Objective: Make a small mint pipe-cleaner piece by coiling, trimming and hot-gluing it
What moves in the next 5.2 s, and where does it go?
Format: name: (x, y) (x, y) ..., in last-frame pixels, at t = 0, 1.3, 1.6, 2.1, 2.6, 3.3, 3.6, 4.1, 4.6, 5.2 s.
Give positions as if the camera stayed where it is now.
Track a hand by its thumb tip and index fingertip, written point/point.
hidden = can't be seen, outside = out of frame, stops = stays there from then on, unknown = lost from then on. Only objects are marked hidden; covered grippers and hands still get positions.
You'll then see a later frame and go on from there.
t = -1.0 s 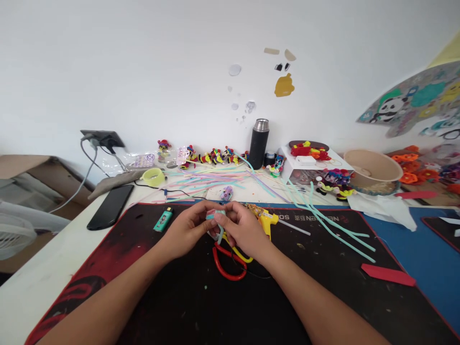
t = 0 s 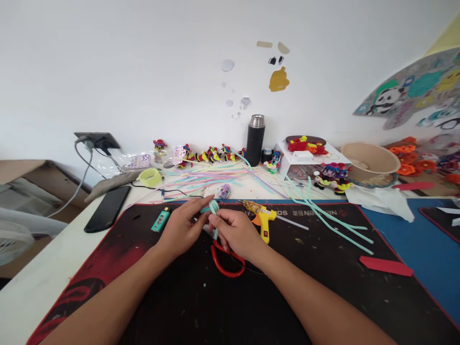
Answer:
left hand: (208, 212)/(216, 196) (210, 205)/(212, 196) (211, 205)/(214, 198) (210, 206)/(211, 197) (209, 205)/(209, 205) (210, 207)/(213, 201) (214, 206)/(217, 210) (212, 206)/(213, 210) (210, 209)/(211, 201) (209, 214)/(209, 207)
right hand: (208, 216)/(211, 231) (209, 214)/(212, 230) (208, 216)/(211, 232) (208, 214)/(211, 230) (209, 211)/(213, 228) (211, 210)/(215, 229) (210, 208)/(215, 226) (209, 209)/(216, 226) stops

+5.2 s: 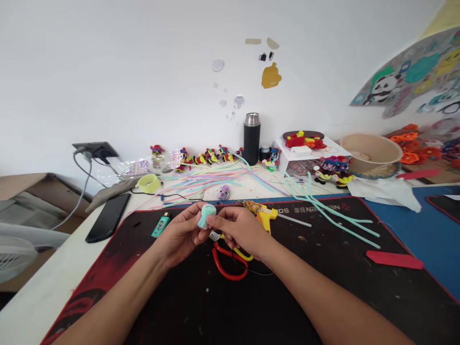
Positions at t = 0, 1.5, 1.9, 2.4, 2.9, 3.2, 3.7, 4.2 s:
small coiled mint pipe-cleaner piece: (207, 213) (218, 208) (214, 208) (213, 211) (207, 211) (210, 213) stops
left hand: (206, 217)/(207, 210) (214, 220)/(213, 213) (213, 213)/(210, 209) (211, 211)/(209, 209) (207, 206)/(202, 208) (212, 210)/(206, 211) (215, 214)/(208, 213) (216, 211)/(210, 213)
right hand: (203, 218)/(218, 229) (208, 212)/(223, 218) (210, 211)/(215, 219) (208, 216)/(216, 222) (215, 210)/(215, 214) (214, 213)/(217, 213) stops

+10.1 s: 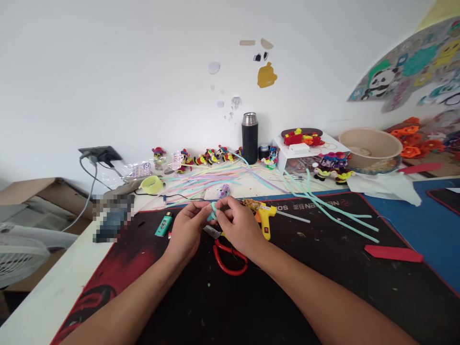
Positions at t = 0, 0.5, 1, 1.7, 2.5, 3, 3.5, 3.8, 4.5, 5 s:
left hand: (215, 207)/(209, 207) (214, 205)/(211, 208) (213, 206)/(208, 207) (212, 207)/(208, 208) (208, 205)/(206, 206) (211, 207)/(208, 207) (212, 207)/(208, 208) (213, 206)/(208, 207) (218, 213)/(215, 211) (217, 212)/(219, 207)

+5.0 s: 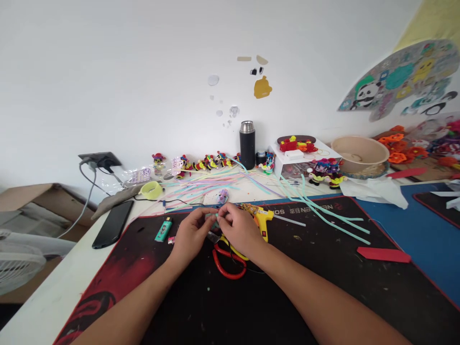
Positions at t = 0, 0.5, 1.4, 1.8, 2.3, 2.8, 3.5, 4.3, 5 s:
left hand: (216, 216)/(218, 211) (211, 212)/(210, 208) (209, 213)/(209, 208) (210, 214)/(211, 209) (210, 214)/(209, 210) (209, 213)/(208, 209) (207, 215)/(206, 212) (205, 214)/(205, 211) (207, 215)/(209, 215)
right hand: (219, 218)/(219, 219) (217, 208)/(218, 211) (212, 210)/(211, 211) (212, 209)/(212, 212) (211, 211)/(207, 211) (214, 207)/(210, 209) (212, 208)/(214, 214) (211, 212)/(214, 217) (211, 214)/(215, 218)

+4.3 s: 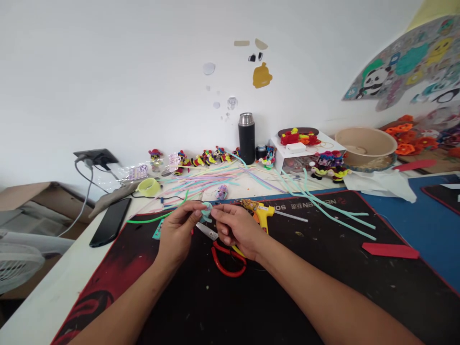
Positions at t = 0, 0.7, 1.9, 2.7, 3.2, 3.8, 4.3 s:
left hand: (202, 211)/(202, 208) (204, 213)/(207, 212) (207, 211)/(210, 211) (208, 211)/(210, 211) (210, 213)/(212, 208) (208, 209)/(206, 204) (206, 208)/(205, 203)
right hand: (208, 209)/(212, 214) (208, 211)/(213, 216) (211, 213)/(216, 214) (212, 215)/(217, 214) (211, 211)/(220, 215) (205, 214)/(212, 224) (209, 210)/(211, 222)

